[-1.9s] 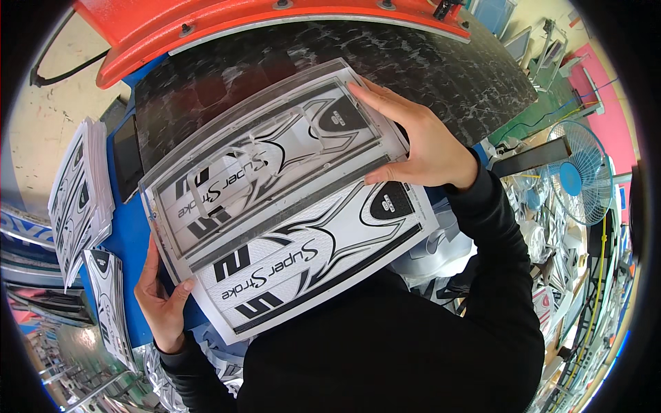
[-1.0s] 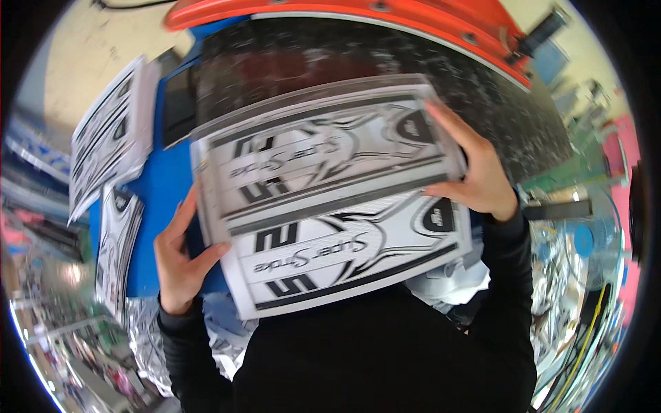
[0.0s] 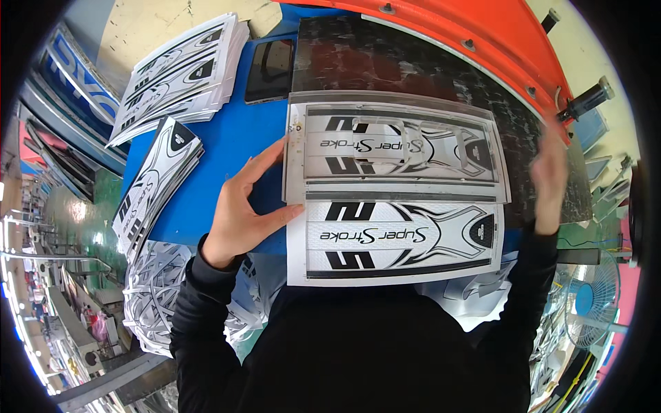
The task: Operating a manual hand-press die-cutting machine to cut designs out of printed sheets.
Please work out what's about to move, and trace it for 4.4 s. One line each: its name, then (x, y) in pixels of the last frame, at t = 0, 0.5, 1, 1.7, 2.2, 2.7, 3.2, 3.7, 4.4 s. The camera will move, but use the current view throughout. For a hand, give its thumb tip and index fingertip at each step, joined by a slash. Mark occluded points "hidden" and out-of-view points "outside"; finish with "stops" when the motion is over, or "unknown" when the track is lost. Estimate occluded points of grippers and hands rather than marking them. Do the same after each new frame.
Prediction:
orange press swing head: (475, 36) (448, 7) (449, 33) (448, 148) (434, 153) (406, 134) (448, 91) (479, 47) (472, 32)
left hand: (297, 211)/(280, 143) (280, 184)/(248, 121) (440, 265)/(501, 138) (248, 273)/(25, 207) (124, 226)/(62, 213) (145, 361)/(19, 240) (312, 207)/(249, 115) (317, 202)/(271, 128) (311, 205)/(275, 132)
right hand: (535, 157)/(552, 123) (587, 79)/(585, 81) (588, 123)/(587, 123) unknown

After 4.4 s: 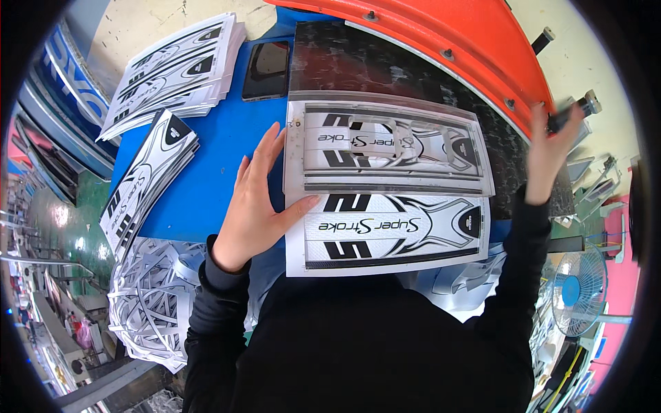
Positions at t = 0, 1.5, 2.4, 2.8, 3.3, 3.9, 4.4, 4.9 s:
clear acrylic cutting die: (389, 145) (538, 117) (522, 145) (514, 149) (516, 150) (523, 126) (523, 111) (537, 121)
orange press swing head: (465, 41) outside stops
SuperStroke cut-out panel: hidden (407, 148) (365, 81) (420, 222) (434, 210) (127, 167) (142, 170) (142, 170)
SuperStroke cut-out panel: (393, 226) (393, 226) (393, 226) (410, 236) (419, 218) (120, 169) (146, 173) (146, 173)
left hand: (308, 198)/(277, 125) (370, 171)/(380, 133) (333, 64)/(342, 50) (384, 256)/(407, 241) (389, 234)/(408, 219) (114, 201)/(106, 181) (140, 208)/(127, 189) (293, 200)/(300, 165)
right hand: (537, 103)/(563, 98) (553, 168)/(523, 131) (546, 176)/(517, 141) (553, 176)/(522, 130) (550, 177)/(520, 135) (548, 175)/(520, 135) (552, 181)/(527, 137) (561, 193)/(537, 145)

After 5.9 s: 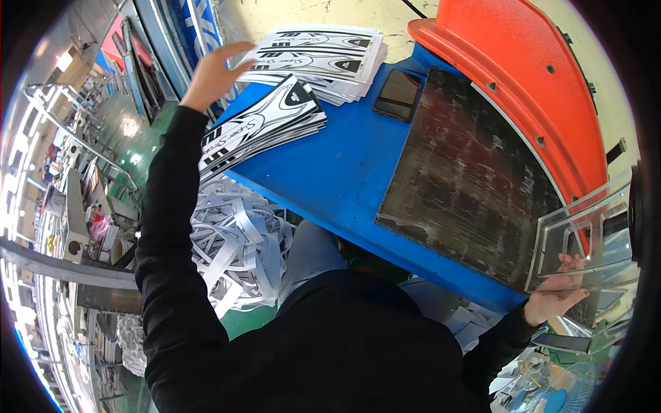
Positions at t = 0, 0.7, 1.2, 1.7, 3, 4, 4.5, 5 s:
clear acrylic cutting die: (584, 237) (589, 241) (593, 233) (603, 243) (466, 213) (462, 214) (474, 228) (481, 232)
printed white sheet: (315, 52) (326, 52) (474, 153) (474, 197) (468, 194) stops
left hand: (247, 62)/(246, 46) (280, 61)/(278, 54) (412, 174)/(439, 161) (446, 254)/(476, 238) (374, 242)/(389, 167) (369, 242)/(391, 172) (358, 238)/(378, 170) (368, 235)/(373, 163)
right hand: (586, 295)/(579, 252) (583, 299)/(576, 255) (581, 291)/(571, 247) (588, 303)/(587, 266) (473, 278)/(505, 250) (469, 280)/(500, 252) (498, 293)/(545, 234) (493, 293)/(540, 238)

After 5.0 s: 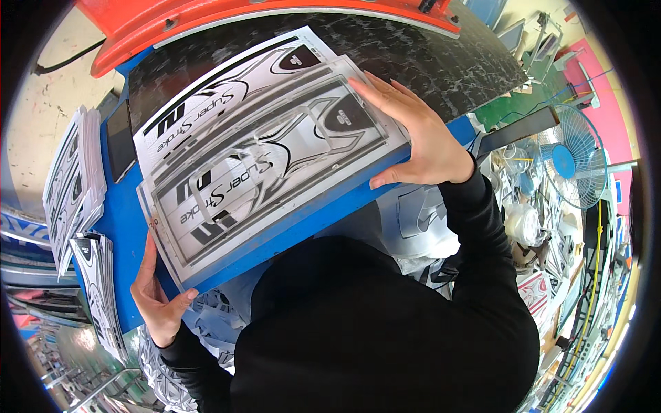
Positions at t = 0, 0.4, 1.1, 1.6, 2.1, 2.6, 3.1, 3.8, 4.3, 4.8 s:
clear acrylic cutting die: (271, 167) (272, 165) (269, 168) (267, 171) (245, 179) (238, 179) (240, 185) stops
orange press swing head: (238, 12) (238, 12) (238, 12) (238, 12) (238, 12) (238, 12) outside outside (96, 152) (153, 181)
left hand: (199, 290)/(150, 229) (199, 292)/(150, 230) (200, 295)/(150, 232) (200, 295)/(152, 234) (206, 292)/(160, 229) (207, 291)/(160, 229) (143, 296)/(132, 232) (179, 286)/(110, 213) unknown
right hand: (370, 183)/(354, 81) (370, 185)/(354, 82) (371, 186)/(354, 83) (373, 186)/(354, 86) (383, 186)/(362, 83) (381, 184)/(363, 81) outside outside unknown

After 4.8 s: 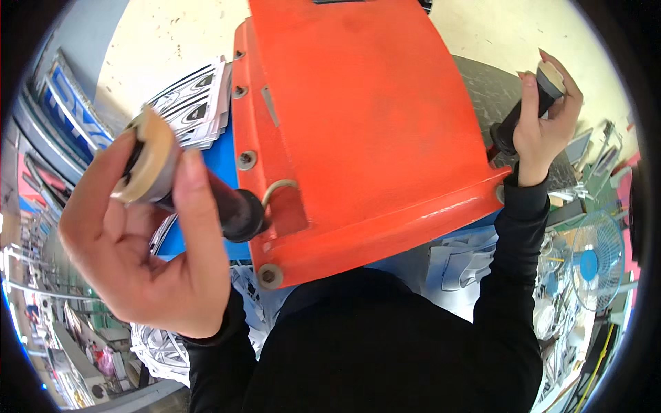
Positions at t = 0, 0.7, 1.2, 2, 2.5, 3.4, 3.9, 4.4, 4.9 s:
clear acrylic cutting die: (372, 179) (372, 179) (372, 179) (375, 183) (370, 180) (451, 97) (509, 113) (511, 95) (503, 101)
orange press swing head: (362, 134) (357, 138) (408, 108) (437, 57) (397, 44) stops
SuperStroke cut-out panel: hidden hidden (373, 179) (373, 179) (373, 179) (373, 179) (390, 182) (228, 161) (163, 193)
left hand: (177, 157)/(121, 131) (180, 214)/(97, 166) (304, 246)/(248, 153) (295, 244)/(276, 174) (299, 245)/(265, 164) (312, 193)/(294, 157) (340, 190)/(333, 177) (157, 189)/(154, 191) (155, 210)/(124, 192)
right hand: (527, 72)/(550, 60) (524, 79)/(551, 63) (533, 76)/(561, 60) (536, 67)/(536, 77) (405, 228)/(415, 178) (464, 192)/(463, 155) (509, 184)/(488, 144) (523, 190)/(499, 148) (529, 181)/(495, 146)

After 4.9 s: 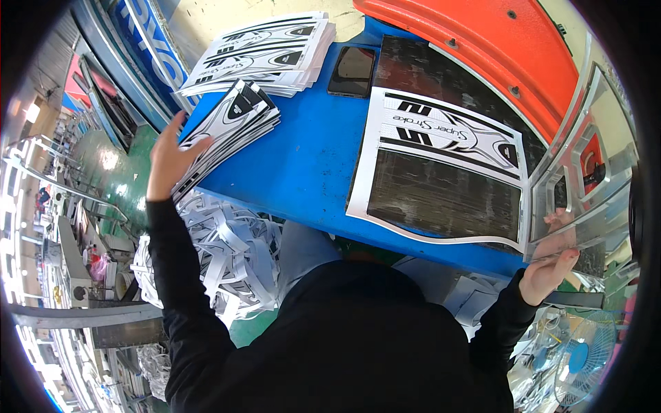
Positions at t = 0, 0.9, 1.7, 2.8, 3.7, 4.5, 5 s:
clear acrylic cutting die: (578, 170) (579, 178) (475, 174) (443, 190) (455, 200) stops
printed white sheet: (444, 157) (450, 160) (434, 226) stops
SuperStroke cut-out panel: (222, 126) (217, 147) stops
left hand: (208, 141)/(179, 112) (423, 189)/(436, 136) (348, 206)/(365, 158) (348, 230)/(356, 154) (337, 222)/(333, 151) stops
right hand: (577, 258)/(560, 210) (567, 248)/(561, 211) (489, 250)/(521, 218) (456, 252)/(486, 216) (493, 262)/(530, 201) stops

